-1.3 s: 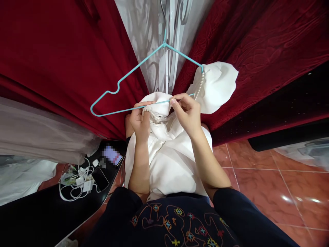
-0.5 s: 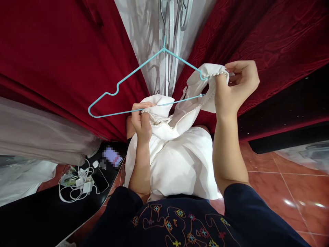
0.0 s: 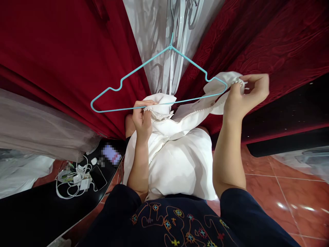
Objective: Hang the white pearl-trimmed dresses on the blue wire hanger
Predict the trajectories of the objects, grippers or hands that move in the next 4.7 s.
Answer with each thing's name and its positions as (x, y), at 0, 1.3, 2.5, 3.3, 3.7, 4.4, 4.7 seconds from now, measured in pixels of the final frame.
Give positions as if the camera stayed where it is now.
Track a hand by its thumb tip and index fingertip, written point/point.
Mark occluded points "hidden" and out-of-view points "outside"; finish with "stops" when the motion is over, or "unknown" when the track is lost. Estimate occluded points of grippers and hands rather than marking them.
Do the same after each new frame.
left hand: (149, 107)/(150, 107) (105, 93)/(98, 90) (140, 102)/(143, 111) (135, 101)/(136, 112) (134, 102)/(137, 112) (140, 102)/(145, 105) (146, 106)/(150, 106)
right hand: (236, 87)/(238, 83) (191, 106)/(187, 103) (212, 110)/(216, 104) (242, 85)/(269, 76) (207, 79)/(220, 64) (172, 108)/(172, 103) (172, 107)/(171, 101)

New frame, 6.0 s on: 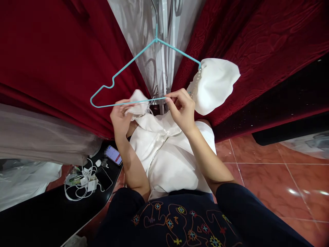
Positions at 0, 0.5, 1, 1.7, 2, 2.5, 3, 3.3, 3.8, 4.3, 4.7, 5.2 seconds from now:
white pearl-trimmed dress: (170, 144) (164, 145) (169, 144) (168, 146) (166, 147) (165, 147) (164, 147) (165, 145) stops
left hand: (135, 109)/(128, 102) (138, 106)/(140, 103) (134, 106)/(139, 105) (136, 102)/(139, 103) (143, 108)/(137, 104) (110, 107)/(106, 109) (114, 81)/(110, 86) (127, 96)/(127, 101) (119, 100)/(113, 94) (112, 98)/(113, 97) (149, 106)/(151, 111) (138, 103)/(145, 107)
right hand: (168, 98)/(165, 100) (175, 101)/(174, 95) (219, 65)/(213, 64) (182, 109)/(185, 95) (178, 106)/(173, 98) (183, 100)/(179, 96) (182, 100)/(177, 99) (184, 97)/(181, 98) (181, 98)/(179, 99) (178, 99)/(176, 100) (180, 99)/(178, 99) (185, 101)/(188, 91)

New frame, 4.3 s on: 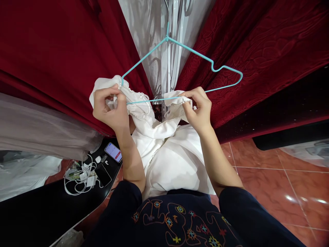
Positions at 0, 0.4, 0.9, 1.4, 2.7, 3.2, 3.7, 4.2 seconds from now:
left hand: (116, 95)/(117, 94) (152, 105)/(154, 109) (142, 101)/(149, 106) (135, 100)/(143, 105) (137, 107)/(135, 105) (121, 90)/(122, 82) (106, 102)/(104, 96) (148, 107)/(144, 99)
right hand: (182, 99)/(179, 100) (184, 99)/(181, 99) (188, 101)/(192, 92) (254, 68)/(257, 66) (171, 98)/(168, 98) (175, 99)/(171, 98) (174, 98)/(172, 100) (172, 99)/(169, 100)

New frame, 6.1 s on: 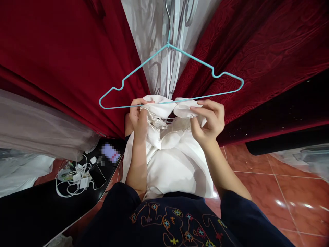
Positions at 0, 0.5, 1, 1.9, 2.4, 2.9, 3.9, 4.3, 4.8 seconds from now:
left hand: (147, 105)/(145, 105) (143, 114)/(139, 108) (100, 104)/(93, 100) (137, 80)/(130, 79) (140, 98)/(151, 102) (126, 97)/(137, 113) (126, 95)/(136, 112) (134, 99)/(148, 108) (129, 102)/(126, 98)
right hand: (193, 117)/(191, 109) (185, 106)/(179, 104) (185, 106)/(179, 104) (184, 108)/(179, 104) (181, 109)/(178, 102) unknown

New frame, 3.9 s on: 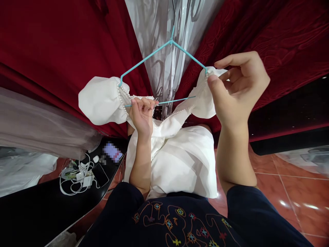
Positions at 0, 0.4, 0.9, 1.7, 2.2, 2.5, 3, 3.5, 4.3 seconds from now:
left hand: (128, 94)/(139, 111) (136, 98)/(151, 107) (131, 101)/(129, 97) (103, 95)/(105, 90) (147, 110)/(147, 105) (148, 104)/(150, 103) (144, 106)/(147, 111) (144, 106)/(147, 112) (144, 102)/(146, 110)
right hand: (206, 79)/(210, 71) (176, 102)/(172, 101) (175, 102)/(173, 102) (180, 101)/(178, 103) (174, 102)/(172, 103) (174, 102)/(172, 102) (204, 83)/(211, 65) (226, 71)/(220, 68) (197, 108)/(198, 96)

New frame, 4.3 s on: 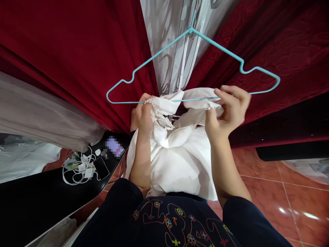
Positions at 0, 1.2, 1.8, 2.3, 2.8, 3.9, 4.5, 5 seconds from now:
left hand: (151, 97)/(152, 106) (133, 67)/(123, 67) (157, 94)/(164, 93) (150, 94)/(152, 98) (147, 89)/(149, 99) (147, 90)/(149, 98) (162, 99)/(164, 100) (140, 91)/(134, 81)
right hand: (207, 107)/(210, 95) (198, 99)/(194, 100) (198, 100)/(193, 99) (250, 96)/(293, 81) (264, 75)/(289, 55) (237, 72)/(247, 59) (185, 99)/(184, 98) (186, 97)/(186, 100)

